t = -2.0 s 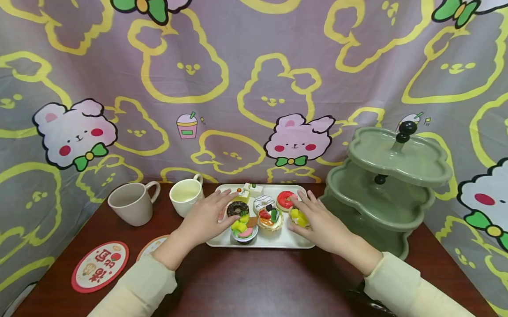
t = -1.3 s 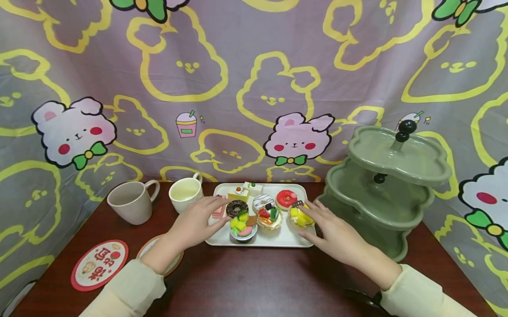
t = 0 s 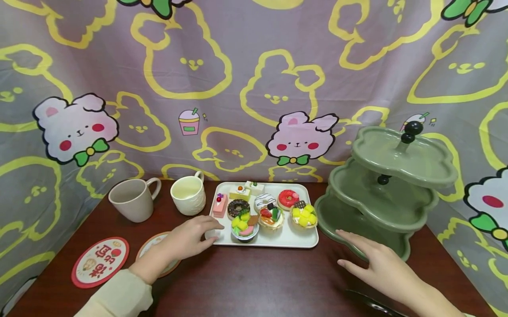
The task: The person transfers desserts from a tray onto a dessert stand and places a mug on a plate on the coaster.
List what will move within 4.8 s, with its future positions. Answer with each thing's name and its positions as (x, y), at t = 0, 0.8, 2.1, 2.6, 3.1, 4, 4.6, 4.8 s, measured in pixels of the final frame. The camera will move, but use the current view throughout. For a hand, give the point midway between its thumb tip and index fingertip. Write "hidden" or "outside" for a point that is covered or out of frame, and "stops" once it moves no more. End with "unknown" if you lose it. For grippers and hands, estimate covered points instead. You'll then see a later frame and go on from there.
metal tongs with red handles: (386, 309) (386, 309) (386, 309) hidden hidden hidden (373, 282) (371, 273)
left hand: (219, 235) (215, 243) stops
right hand: (336, 248) (368, 267) unknown

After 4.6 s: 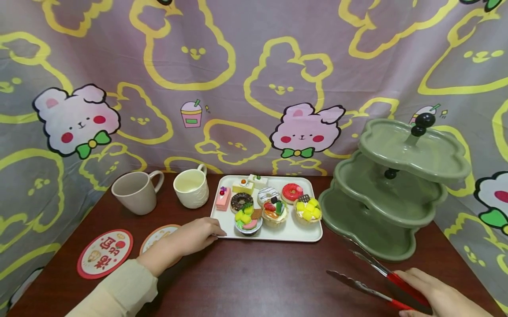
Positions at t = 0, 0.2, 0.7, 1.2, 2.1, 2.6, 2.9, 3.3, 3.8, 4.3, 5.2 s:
metal tongs with red handles: (385, 284) (382, 275) (376, 264) (370, 251) (359, 240) (352, 237) (350, 235) (346, 233) stops
right hand: (397, 292) (390, 283) (386, 274) (380, 262) (368, 249) (361, 244) (358, 243) (353, 241) stops

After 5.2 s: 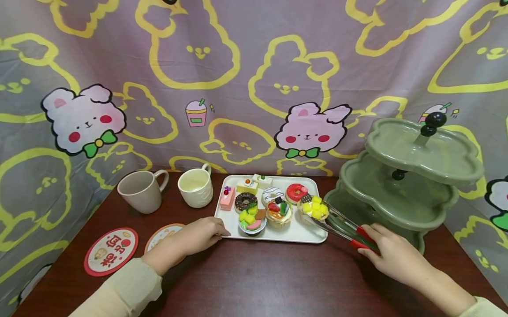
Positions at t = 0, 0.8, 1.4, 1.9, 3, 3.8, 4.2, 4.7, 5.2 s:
metal tongs with red handles: (352, 235) (362, 231) (372, 230) (381, 231) (384, 230) (386, 232) (389, 234) (395, 241) (401, 250)
yellow mango tart: (314, 210) (325, 203) (335, 200) (345, 202) (350, 201) stops
right hand: (360, 240) (370, 239) (381, 238) (389, 240) (392, 237) (394, 238) (397, 240) (403, 247) (411, 263)

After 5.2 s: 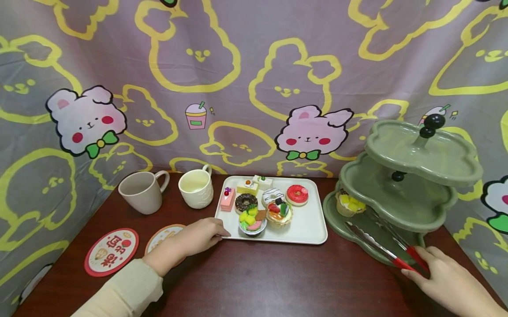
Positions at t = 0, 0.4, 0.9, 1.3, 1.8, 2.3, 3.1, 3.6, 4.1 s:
metal tongs with red handles: (399, 251) (402, 256) (395, 258) (372, 255) (349, 252) (336, 246) (322, 241) (316, 237) (316, 235)
right hand: (409, 264) (415, 273) (404, 273) (379, 263) (357, 259) (343, 253) (326, 247) (322, 242) (322, 240)

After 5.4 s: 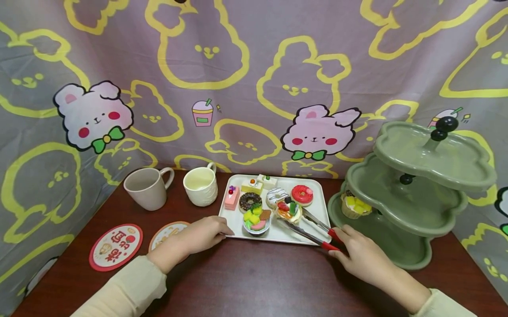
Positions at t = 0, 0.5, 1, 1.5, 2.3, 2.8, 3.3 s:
metal tongs with red handles: (325, 236) (329, 234) (339, 234) (352, 236) (372, 246) (385, 253) (396, 259)
strawberry cream tart: (288, 211) (292, 207) (302, 205) (314, 205) (335, 212) (346, 215) (357, 219)
right hand: (332, 242) (337, 241) (346, 242) (359, 245) (383, 257) (395, 264) (406, 273)

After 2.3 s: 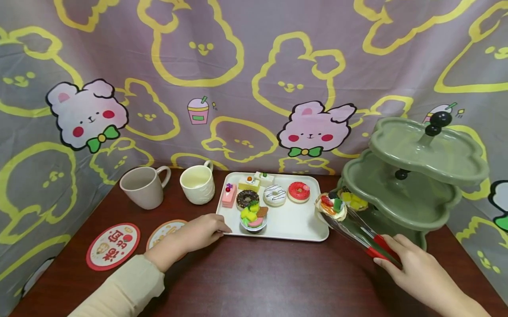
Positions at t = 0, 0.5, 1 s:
metal tongs with red handles: (368, 241) (381, 248) (391, 253)
strawberry cream tart: (331, 208) (343, 211) (353, 215)
right hand: (378, 252) (390, 258) (401, 267)

